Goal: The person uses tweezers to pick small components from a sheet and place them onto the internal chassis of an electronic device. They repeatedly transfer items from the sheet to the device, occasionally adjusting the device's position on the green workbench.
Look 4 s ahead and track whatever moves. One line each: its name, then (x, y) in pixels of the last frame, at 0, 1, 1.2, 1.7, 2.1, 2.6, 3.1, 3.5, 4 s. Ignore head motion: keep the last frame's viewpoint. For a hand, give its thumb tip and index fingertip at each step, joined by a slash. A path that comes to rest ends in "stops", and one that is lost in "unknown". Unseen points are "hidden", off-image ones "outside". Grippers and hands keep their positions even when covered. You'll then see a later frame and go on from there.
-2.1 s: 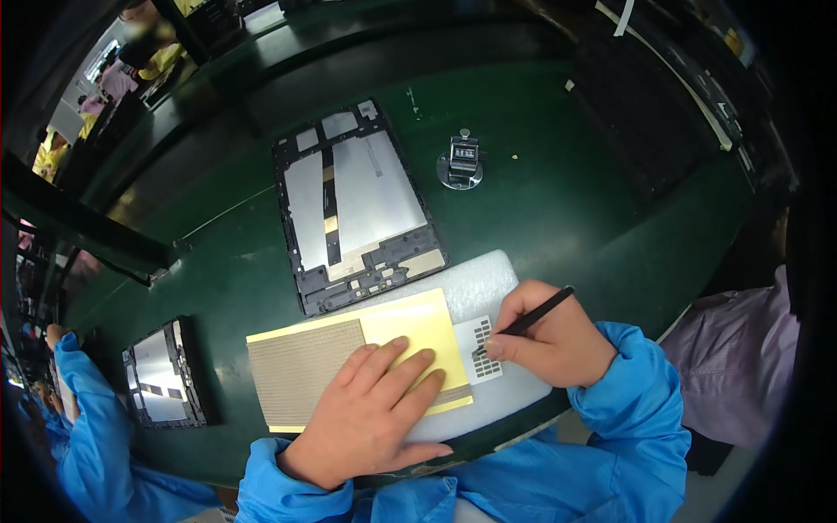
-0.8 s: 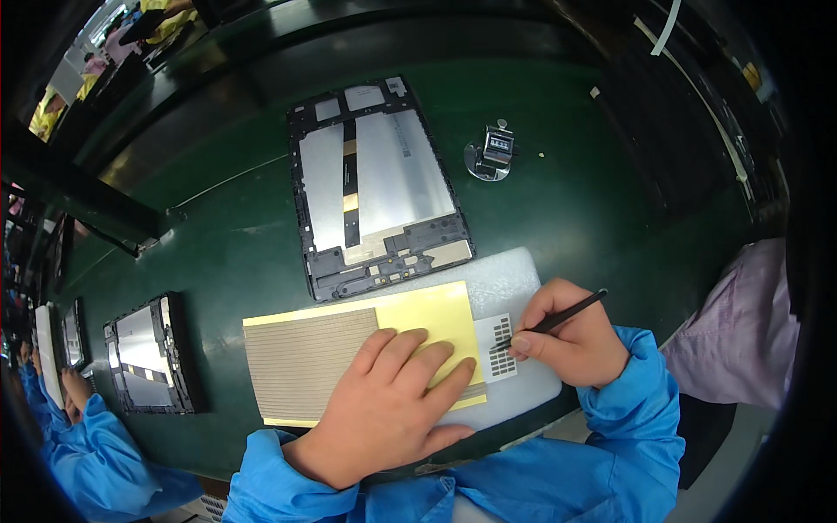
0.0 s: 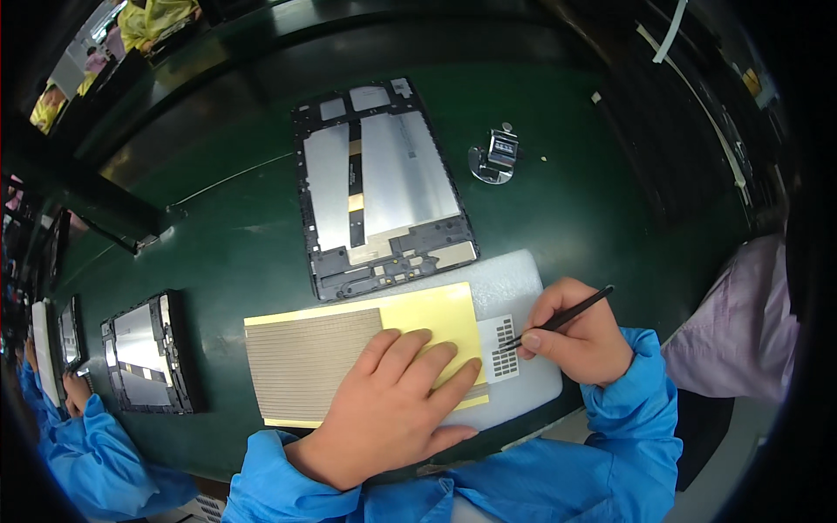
black tweezers: (558, 319) (468, 241) (469, 240) (465, 249) (492, 263) (478, 356) (448, 232) (446, 243) (476, 351)
left hand: (467, 429)/(472, 370) (401, 349)/(386, 305) (406, 350)/(384, 301) (407, 349)/(386, 301) (381, 332)/(385, 298) (378, 332)/(383, 298) (374, 332)/(380, 300) (372, 335)/(379, 300) (372, 331)/(381, 277)
right hand: (524, 341)/(537, 326) (426, 268)/(441, 257) (421, 264)/(435, 255) (418, 271)/(433, 262) (435, 288)/(453, 272) (440, 385)/(453, 370) (407, 261)/(421, 247) (402, 268)/(418, 255) (437, 384)/(452, 368)

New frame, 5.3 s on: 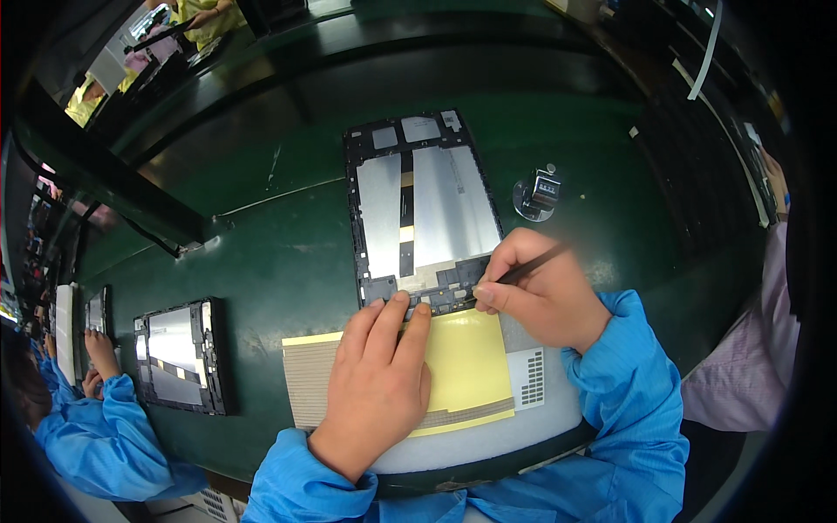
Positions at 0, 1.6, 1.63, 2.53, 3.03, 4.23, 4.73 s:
black tweezers: (519, 272) (572, 276) (558, 281) (507, 322) hidden hidden hidden
black and silver tablet chassis: (421, 214) (337, 245) (312, 268) (162, 351) stops
black and silver tablet chassis with tape-edged backing: hidden hidden hidden hidden (754, 149) (714, 142) (722, 144)
left hand: (409, 362)/(418, 310) (328, 311)/(313, 284) (309, 339)/(293, 305) (181, 394)/(192, 409) (453, 436)/(453, 388) (466, 436)/(460, 385) (673, 151)/(661, 162)
right hand: (478, 294)/(491, 283) (533, 260)/(541, 249) (524, 275)/(532, 263) (483, 313)/(465, 296) (668, 272)/(676, 274) (714, 235)/(711, 235) (719, 236)/(708, 217)

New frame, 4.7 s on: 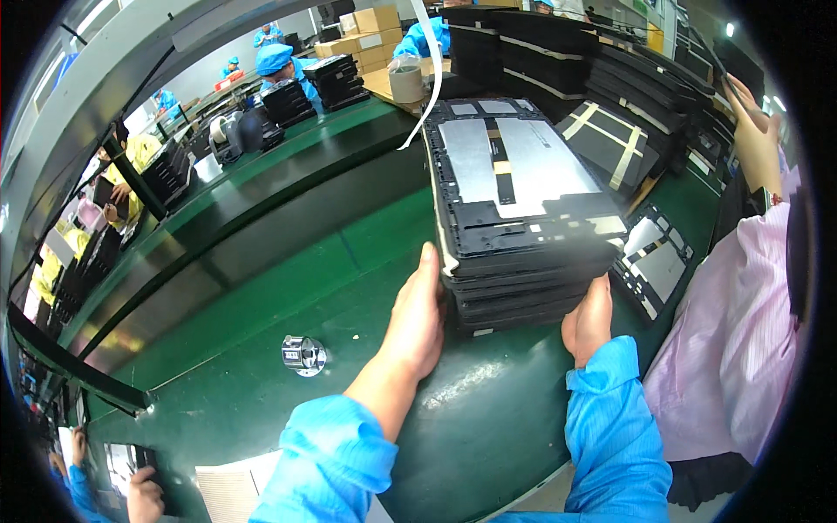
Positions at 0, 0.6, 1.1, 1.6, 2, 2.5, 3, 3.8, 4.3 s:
black tweezers: hidden hidden hidden hidden hidden hidden (210, 451) (247, 427) (269, 420)
tall stack of tablet chassis: (521, 222) (457, 283) (422, 327) (416, 341) stops
black and silver tablet chassis with tape-edged backing: (517, 177) (451, 263) (441, 292) (393, 316) (371, 315) (163, 386) (158, 389) (177, 385) (203, 381)
black and silver tablet chassis: hidden hidden hidden hidden hidden hidden (203, 366) (223, 345) (240, 347)
left hand: (428, 245)/(455, 246) (390, 367)/(419, 337) (355, 437)/(357, 360) (452, 449)/(370, 357) (407, 489)/(295, 365) (182, 432)/(188, 405) (184, 431)/(202, 411) (198, 426)/(190, 398) (200, 421)/(188, 387)
right hand: (597, 261)/(579, 245) (556, 295)/(530, 279) (637, 267)/(584, 266) (586, 343)/(570, 265) (605, 388)/(606, 275) (220, 436)/(222, 389) (205, 495)/(185, 456) (229, 451)/(224, 406) (244, 427)/(253, 398)

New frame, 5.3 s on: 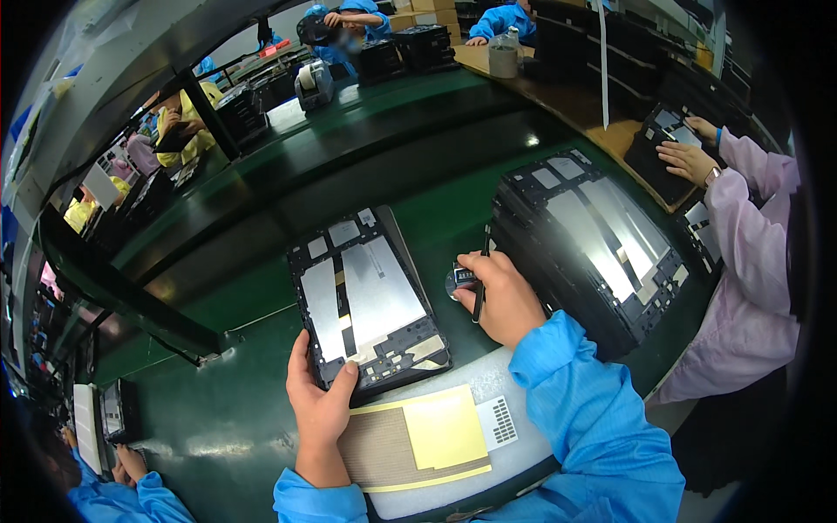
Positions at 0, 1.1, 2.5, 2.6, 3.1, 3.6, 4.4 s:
black tweezers: (481, 277) (534, 372) (451, 374) (418, 339) (414, 329) (462, 420) (457, 373)
left hand: (349, 364)/(311, 332) (470, 478)/(458, 434) (434, 476)/(419, 436) (417, 459)/(387, 422) (412, 438)/(357, 380) stops
right hand: (464, 293)/(464, 258) (508, 372)/(487, 383) (419, 396)/(431, 378) (387, 366)/(398, 351) (386, 357)/(395, 346) (437, 447)/(446, 431) (429, 394)/(442, 378)

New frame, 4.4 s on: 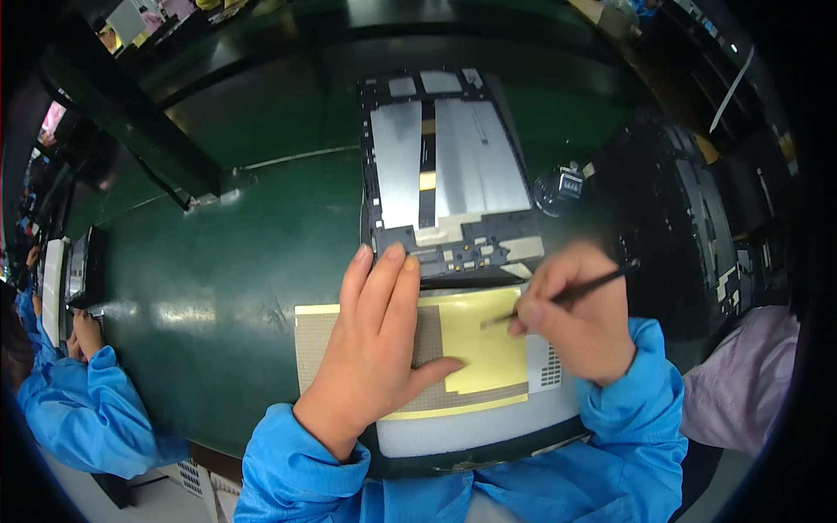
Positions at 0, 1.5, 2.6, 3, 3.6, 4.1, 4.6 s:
black tweezers: (565, 294) (606, 334) (605, 262) (543, 237) (544, 253) (555, 214) (589, 249)
black and silver tablet chassis with tape-edged backing: (445, 177) (445, 177) (445, 177) (445, 177) (445, 177) (442, 173) (412, 159)
left hand: (444, 361)/(411, 262) (487, 419)/(503, 358) (473, 348)/(471, 305) (437, 330)/(426, 269) (444, 328)/(425, 266) (411, 251)/(370, 210) (416, 312)/(396, 235)
right hand: (521, 310)/(541, 295) (572, 344)/(585, 334) (563, 270)/(578, 259) (493, 256)/(508, 248) (496, 269)/(512, 254) (533, 198)/(528, 196) (555, 221)/(558, 199)

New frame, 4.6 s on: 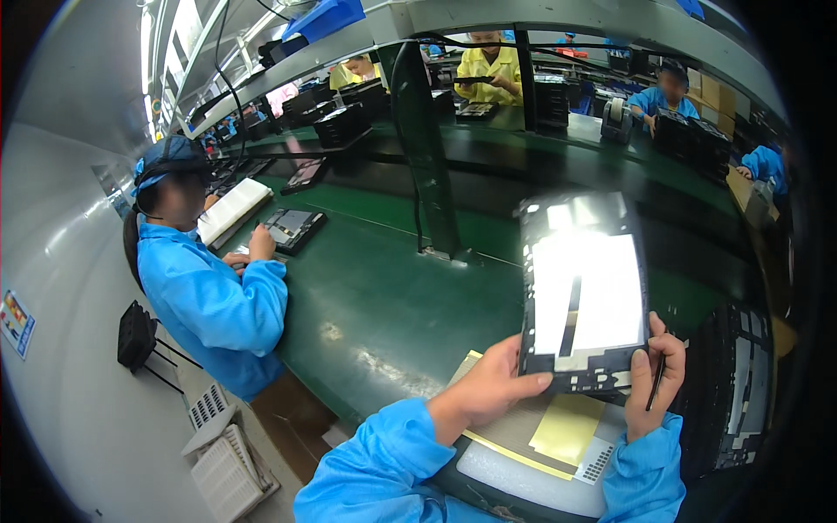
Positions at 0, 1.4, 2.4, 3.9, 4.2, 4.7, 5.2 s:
black tweezers: (655, 380) (606, 449) (638, 380) (573, 445) (624, 401) (629, 376) (627, 382)
black and silver tablet chassis with tape-edged backing: (583, 293) (400, 313) stops
left hand: (547, 376)/(554, 334) (549, 414)/(560, 409) (547, 415)/(563, 408) (543, 403)/(568, 372) (542, 403)/(565, 375) unknown
right hand: (642, 357)/(648, 344) (575, 451)/(581, 446) (602, 383)/(615, 379) (543, 451)/(557, 446) (599, 402)/(612, 399) (603, 379)/(616, 376) (598, 384)/(609, 382)

